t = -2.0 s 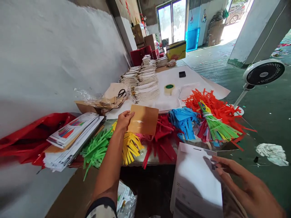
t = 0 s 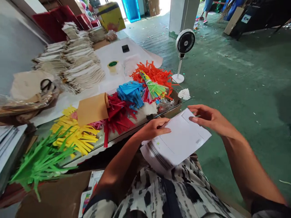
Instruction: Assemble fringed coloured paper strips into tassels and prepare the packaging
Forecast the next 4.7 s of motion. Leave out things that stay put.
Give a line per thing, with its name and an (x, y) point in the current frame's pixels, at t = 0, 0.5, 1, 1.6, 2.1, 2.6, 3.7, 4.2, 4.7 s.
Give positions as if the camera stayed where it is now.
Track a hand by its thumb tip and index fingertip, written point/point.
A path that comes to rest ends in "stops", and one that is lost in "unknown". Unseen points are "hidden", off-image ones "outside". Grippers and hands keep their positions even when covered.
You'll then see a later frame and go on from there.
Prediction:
white printed tassel package: (176, 140) (182, 106) (185, 116) (166, 135) (159, 143) stops
left hand: (174, 132)/(177, 124) (139, 135)/(154, 116) (180, 145)/(171, 116) (152, 124)/(154, 126) (146, 128)/(148, 121) (147, 126)/(151, 121) (150, 129)/(149, 128) (152, 127)/(153, 123) (155, 130)/(157, 125)
right hand: (191, 121)/(188, 113) (203, 114)/(201, 115) (175, 140)/(175, 127) (178, 119)/(175, 115) (172, 122)/(170, 119) (172, 123)/(168, 122) (166, 125)/(167, 128) (166, 127)/(162, 122) (166, 128)/(159, 122)

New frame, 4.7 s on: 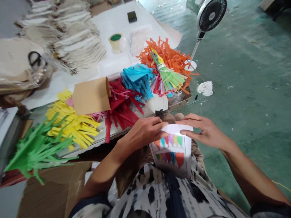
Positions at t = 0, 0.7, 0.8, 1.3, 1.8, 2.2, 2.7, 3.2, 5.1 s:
left hand: (169, 134)/(169, 125) (161, 124)/(167, 119) (161, 124)/(165, 117) (159, 126)/(165, 120) (168, 125)/(171, 122) (169, 125)/(174, 122) (169, 126)/(171, 123) (168, 129)/(169, 130) (147, 134)/(156, 137)
right hand: (182, 132)/(174, 123) (180, 122)/(175, 119) (179, 121)/(175, 116) (181, 122)/(177, 120) (179, 123)/(177, 120) (184, 123)/(179, 123) (180, 125)/(177, 122) (182, 128)/(180, 127) (186, 134)/(176, 115)

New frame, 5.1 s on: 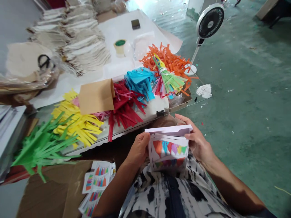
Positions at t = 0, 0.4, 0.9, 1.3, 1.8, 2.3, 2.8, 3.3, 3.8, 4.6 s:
white printed tassel package: (169, 150) (167, 149) (168, 148) (167, 147) (167, 146) (170, 148) (170, 147) (178, 148) (172, 143) (169, 146)
left hand: (149, 132)/(157, 136) (144, 131)/(153, 134) (155, 143)/(155, 142) (156, 138)/(152, 134) (151, 136)/(144, 129) (152, 136)/(150, 126) (155, 132)/(154, 126) (160, 130)/(161, 126) (158, 126)/(157, 122) (160, 137)/(152, 119)
right hand: (185, 133)/(177, 116) (178, 135)/(175, 121) (180, 134)/(175, 123) (181, 134)/(175, 126) (184, 132)/(185, 123) (189, 136)/(188, 129) (188, 135)/(186, 130) (194, 133)/(195, 135) (188, 129)/(195, 109) (184, 135)/(178, 128)

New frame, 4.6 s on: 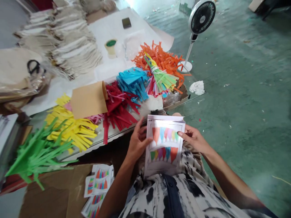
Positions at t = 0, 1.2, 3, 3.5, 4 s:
white printed tassel package: (165, 145) (133, 102) (134, 85) (141, 91) (148, 91)
multicoloured paper tassel bundle: (158, 76) (158, 76) (160, 107) (181, 92) hidden
left hand: (154, 137)/(146, 120) (129, 92)/(137, 80) (149, 107)/(149, 109) (163, 105)/(162, 102) (167, 103)/(167, 103)
right hand: (179, 133)/(173, 126) (151, 137)/(149, 131) (173, 114)/(166, 106) (178, 107)/(182, 102) unknown

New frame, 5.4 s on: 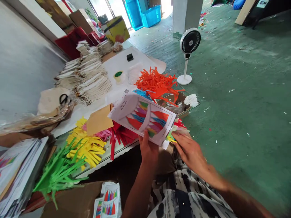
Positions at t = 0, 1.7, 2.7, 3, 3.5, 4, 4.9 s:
white printed tassel package: (144, 118) (154, 131) (165, 165) (164, 159) (168, 159) (161, 153) (160, 155)
right hand: (176, 142)/(170, 136) (185, 147)/(189, 125) (171, 155)/(168, 148) (170, 154)/(168, 142) (171, 161)/(173, 145) (174, 146)/(174, 134) (178, 147)/(178, 139)

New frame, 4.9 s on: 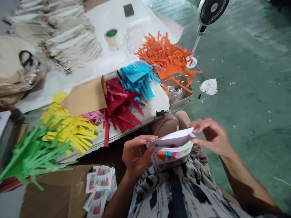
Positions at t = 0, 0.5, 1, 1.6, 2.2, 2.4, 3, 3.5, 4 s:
left hand: (154, 148)/(146, 141) (156, 149)/(163, 145) (162, 150)/(166, 147) (163, 149)/(167, 145) (158, 144)/(164, 142) (160, 142)/(162, 132) (164, 143)/(169, 138) (161, 148)/(163, 138) (160, 147)/(166, 137)
right hand: (191, 140)/(194, 132) (191, 136)/(184, 131) (191, 138)/(183, 126) (185, 133)/(178, 131) (189, 135)/(180, 130) (190, 136)/(182, 132) (193, 137)/(185, 133) (192, 133)/(187, 131) (191, 131)/(187, 129)

